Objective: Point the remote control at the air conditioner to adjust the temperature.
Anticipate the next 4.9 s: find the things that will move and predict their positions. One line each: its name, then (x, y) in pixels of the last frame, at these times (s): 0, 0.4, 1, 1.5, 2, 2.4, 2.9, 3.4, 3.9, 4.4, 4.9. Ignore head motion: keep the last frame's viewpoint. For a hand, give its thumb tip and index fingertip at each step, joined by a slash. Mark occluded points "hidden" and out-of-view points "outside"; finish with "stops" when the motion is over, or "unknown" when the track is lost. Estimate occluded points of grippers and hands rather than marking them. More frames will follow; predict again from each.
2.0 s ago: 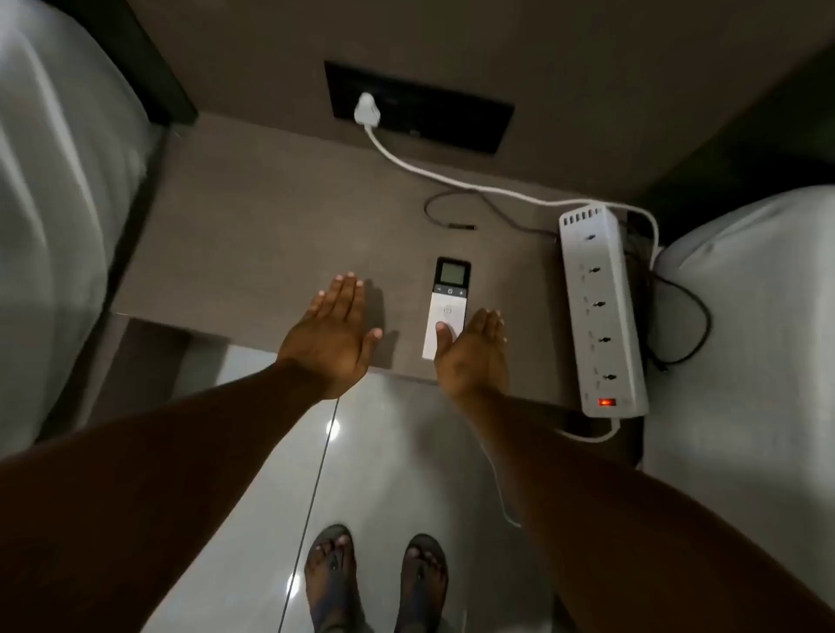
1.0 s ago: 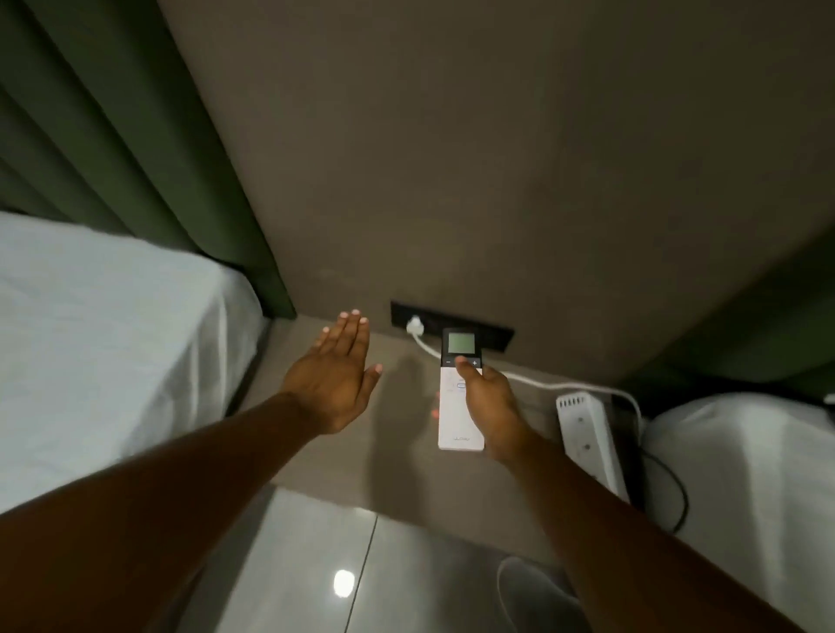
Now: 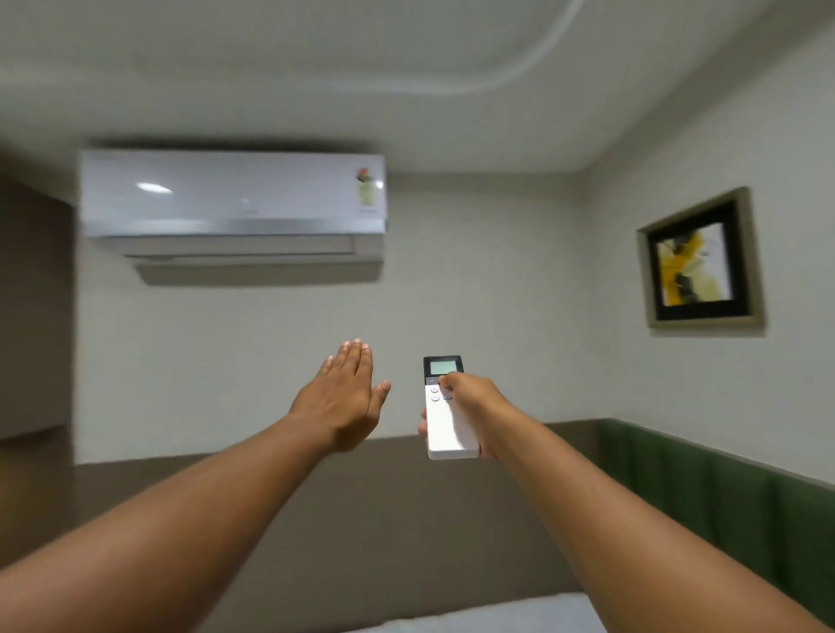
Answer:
white air conditioner remote with black top: (449, 407) (282, 360) (286, 352) (280, 360) (293, 351) (300, 348) stops
left hand: (381, 376)/(363, 337) (201, 340)/(178, 299) (208, 345)/(189, 307) (207, 353)/(188, 314) (230, 348)/(212, 309) (233, 344)/(215, 305) (226, 339)/(207, 301) (229, 335)/(210, 297) (233, 339)/(216, 299) (231, 341)/(214, 302) (225, 340)/(207, 302)
right hand: (444, 393)/(431, 398) (277, 344)/(264, 350) (278, 336)/(267, 348) (273, 348)/(264, 358) (283, 343)/(274, 350) (291, 338)/(282, 346) (286, 334)/(278, 342) stops

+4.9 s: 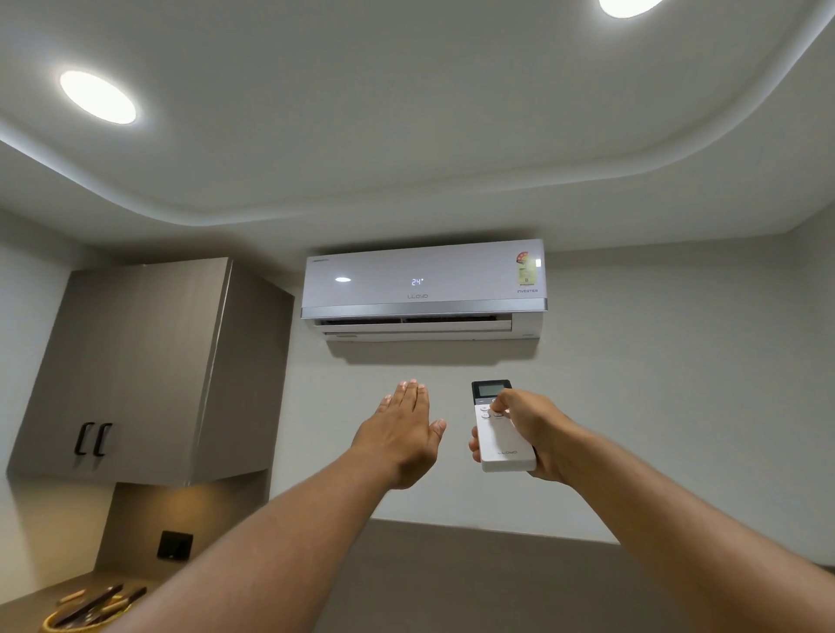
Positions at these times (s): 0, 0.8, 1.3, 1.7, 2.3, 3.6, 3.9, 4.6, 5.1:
white air conditioner remote with black top: (501, 426) (494, 425) (488, 425) (489, 424) (481, 422) (479, 424) (481, 426) (640, 447) outside
left hand: (440, 418)/(422, 381) (437, 415)/(419, 378) (434, 414)/(416, 377) (432, 414)/(414, 377) (424, 416)/(407, 378) (420, 414)/(401, 376) (420, 415)/(402, 379) (569, 421)/(539, 385) outside
right hand: (497, 417)/(487, 420) (491, 417)/(480, 421) (483, 415)/(476, 418) (485, 416)/(476, 419) (477, 413)/(470, 416) (474, 415)/(466, 419) (439, 413)/(461, 419) (610, 430)/(637, 433) outside

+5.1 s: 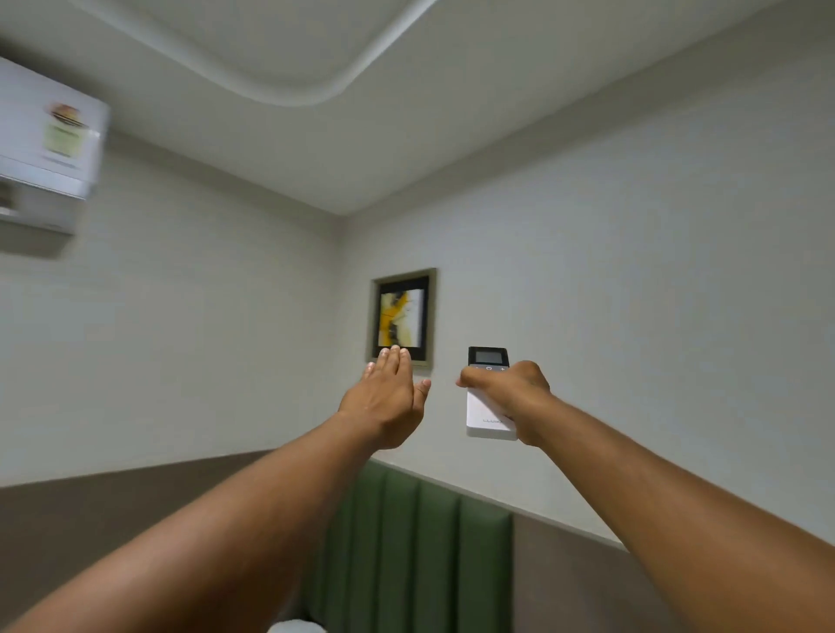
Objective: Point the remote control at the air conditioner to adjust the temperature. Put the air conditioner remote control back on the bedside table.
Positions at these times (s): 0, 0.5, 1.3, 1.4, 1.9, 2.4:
white air conditioner remote with black top: (491, 393) outside outside outside outside outside
left hand: (429, 375)/(407, 346) (720, 369)/(679, 333) outside outside outside outside
right hand: (458, 377)/(485, 381) (787, 373)/(834, 379) outside outside outside outside

